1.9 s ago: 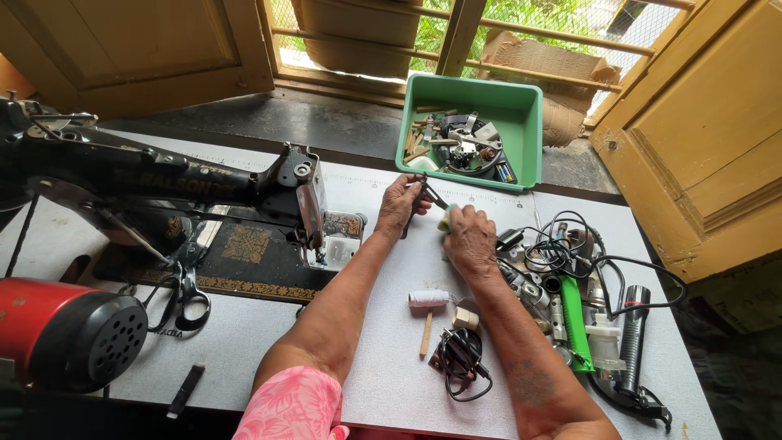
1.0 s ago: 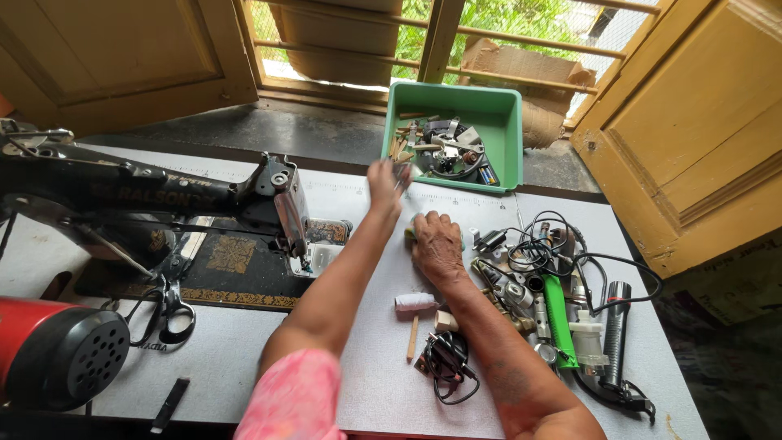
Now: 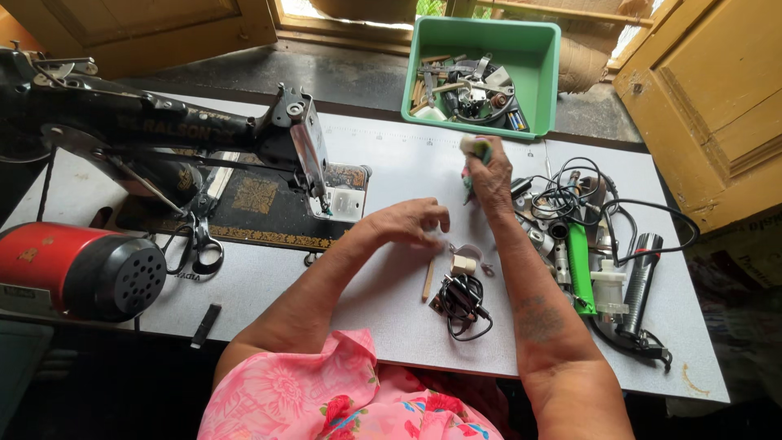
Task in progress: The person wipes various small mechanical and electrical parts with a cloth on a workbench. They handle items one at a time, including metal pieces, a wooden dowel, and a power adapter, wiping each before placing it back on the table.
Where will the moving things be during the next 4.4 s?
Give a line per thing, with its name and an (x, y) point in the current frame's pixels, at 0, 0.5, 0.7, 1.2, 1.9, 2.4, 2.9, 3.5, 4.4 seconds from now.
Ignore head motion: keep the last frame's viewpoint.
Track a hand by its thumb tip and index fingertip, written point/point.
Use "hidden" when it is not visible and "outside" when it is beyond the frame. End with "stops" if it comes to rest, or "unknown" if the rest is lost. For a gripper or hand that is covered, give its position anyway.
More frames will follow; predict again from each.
green and pink cloth: (473, 159) (453, 166) (454, 165) (457, 161) (475, 157) (416, 189) (418, 193) (423, 185) (443, 193)
small curved metal strip: (478, 257) (478, 257) (478, 257) (478, 257) (423, 177) (406, 180) (404, 182) (414, 187) (419, 180)
cream plastic pipe fitting: (463, 264) (462, 258) (461, 256) (452, 238) (424, 240) stops
white thread spool: (428, 237) (390, 216) stops
left hand: (444, 248)/(442, 229) (473, 263)/(472, 254) (469, 270)/(472, 258) (456, 246)/(452, 234) (416, 183)/(417, 177) (407, 182)/(404, 167) (406, 182)/(407, 176) (411, 187)/(409, 180) (410, 179)/(413, 183)
right hand: (471, 153)/(473, 142) (456, 167)/(456, 152) (454, 169)/(455, 153) (455, 160)/(460, 150) (474, 147)/(481, 139) (428, 205)/(410, 184) (427, 203)/(418, 195) (433, 199)/(419, 182) (436, 161)/(437, 164)

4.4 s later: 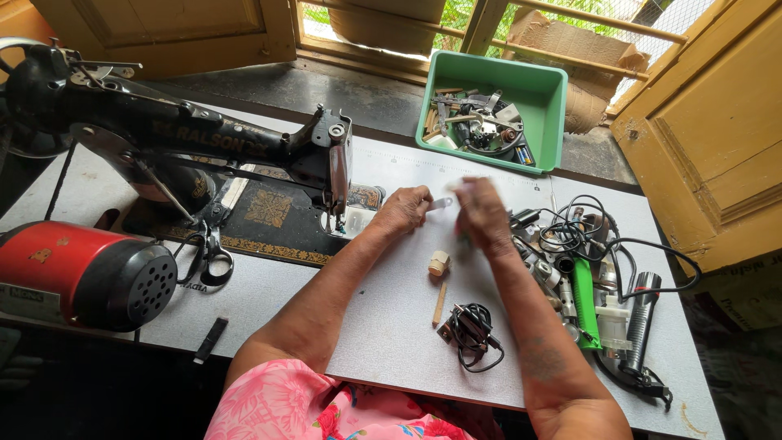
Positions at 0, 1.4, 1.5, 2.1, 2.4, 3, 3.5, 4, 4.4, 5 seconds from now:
green and pink cloth: (462, 218) (432, 202) (432, 202) (429, 212) (449, 209) (457, 205) (453, 235) (457, 231) (457, 229) (433, 202)
left hand: (428, 202)/(430, 206) (418, 206)/(428, 211) (417, 205)/(426, 212) (426, 221)/(428, 213) (425, 216)/(427, 212) (422, 209)/(428, 212) stops
right hand: (457, 187)/(457, 190) (432, 209)/(437, 203) (429, 213)/(433, 206) (427, 225)/(432, 217) (447, 217)/(453, 216) (455, 205)/(461, 203) (450, 208)/(453, 206) (452, 204)/(457, 203) (449, 201)/(454, 200) (438, 207)/(442, 203)

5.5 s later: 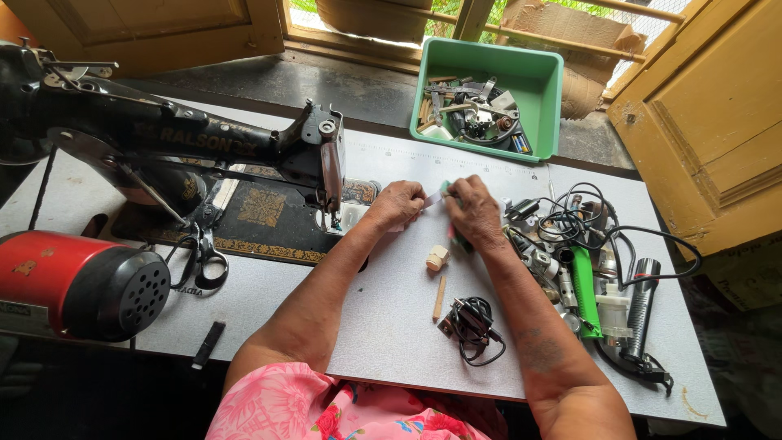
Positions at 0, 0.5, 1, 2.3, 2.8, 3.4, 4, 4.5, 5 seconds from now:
green and pink cloth: (452, 220) (451, 218) (452, 219) (463, 223) (434, 204) (457, 217) (461, 230) (462, 233) (466, 238)
left hand: (418, 204)/(423, 206) (423, 203)/(425, 206) (423, 204)/(427, 206) (419, 197)/(426, 203) (420, 195)/(426, 203) (434, 211)/(434, 208) (456, 145)/(458, 144) (426, 230)/(417, 213) (449, 252)/(447, 243)
right hand: (445, 200)/(450, 196) (449, 197)/(451, 192) (449, 197)/(452, 193) (449, 199)/(450, 196) (438, 218)/(422, 210) (458, 191)/(459, 185) (470, 204)/(478, 195) (472, 203)/(478, 197) (466, 206)/(472, 198)

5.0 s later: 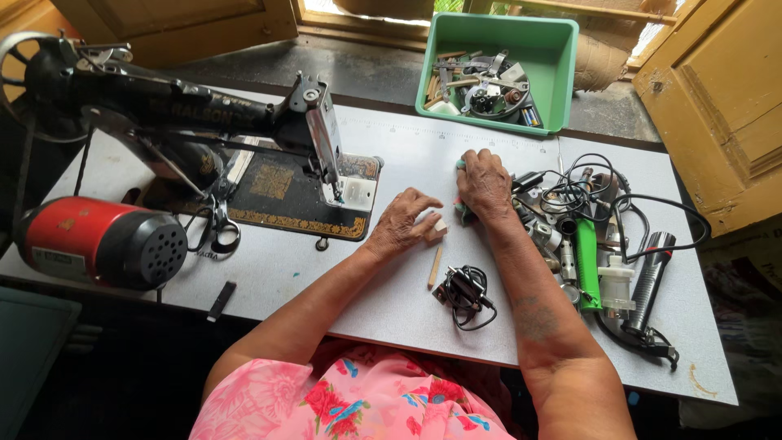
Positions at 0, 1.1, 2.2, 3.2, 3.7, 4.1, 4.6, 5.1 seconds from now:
green and pink cloth: (463, 205) (442, 174) (440, 185) (431, 194) (429, 192) (432, 193) (436, 192) (439, 185)
cream plastic pipe fitting: (436, 225) (435, 150) (440, 152) (427, 150) (424, 150) (429, 148) (433, 150) (434, 154)
left hand: (441, 216)/(440, 207) (436, 156)/(437, 158) (438, 159)/(436, 152) (428, 154)/(435, 139) (428, 152)/(428, 144) (432, 153)/(433, 141) stops
right hand: (463, 173)/(469, 164) (440, 161)/(433, 151) (438, 160)/(444, 142) (435, 159)/(437, 139) (429, 157)/(430, 152) (429, 157)/(430, 152) (434, 155)/(437, 150) (443, 151)/(440, 147)

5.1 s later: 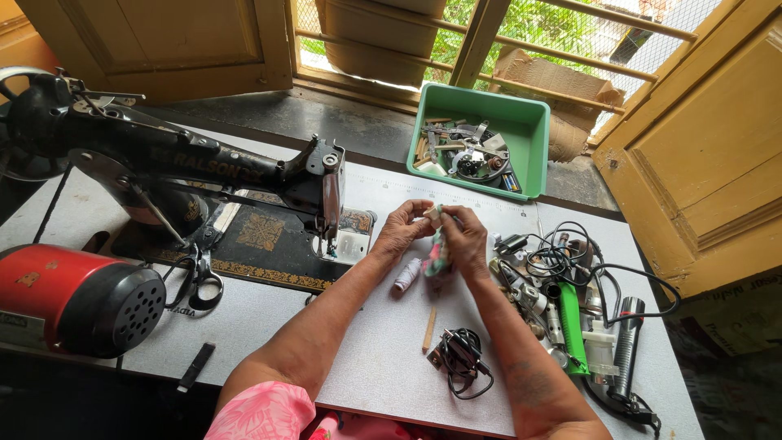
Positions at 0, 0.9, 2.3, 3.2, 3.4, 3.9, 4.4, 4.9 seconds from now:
green and pink cloth: (437, 248) (439, 251) (432, 263) (438, 255) (432, 267) (436, 256) (439, 253) (433, 263)
right hand: (442, 215)/(439, 212) (442, 215)/(438, 211) (431, 227)/(428, 217) (443, 218)/(438, 214) (427, 229)/(427, 217) (435, 221)/(435, 209) (445, 216)/(437, 210) (436, 222)/(432, 210)

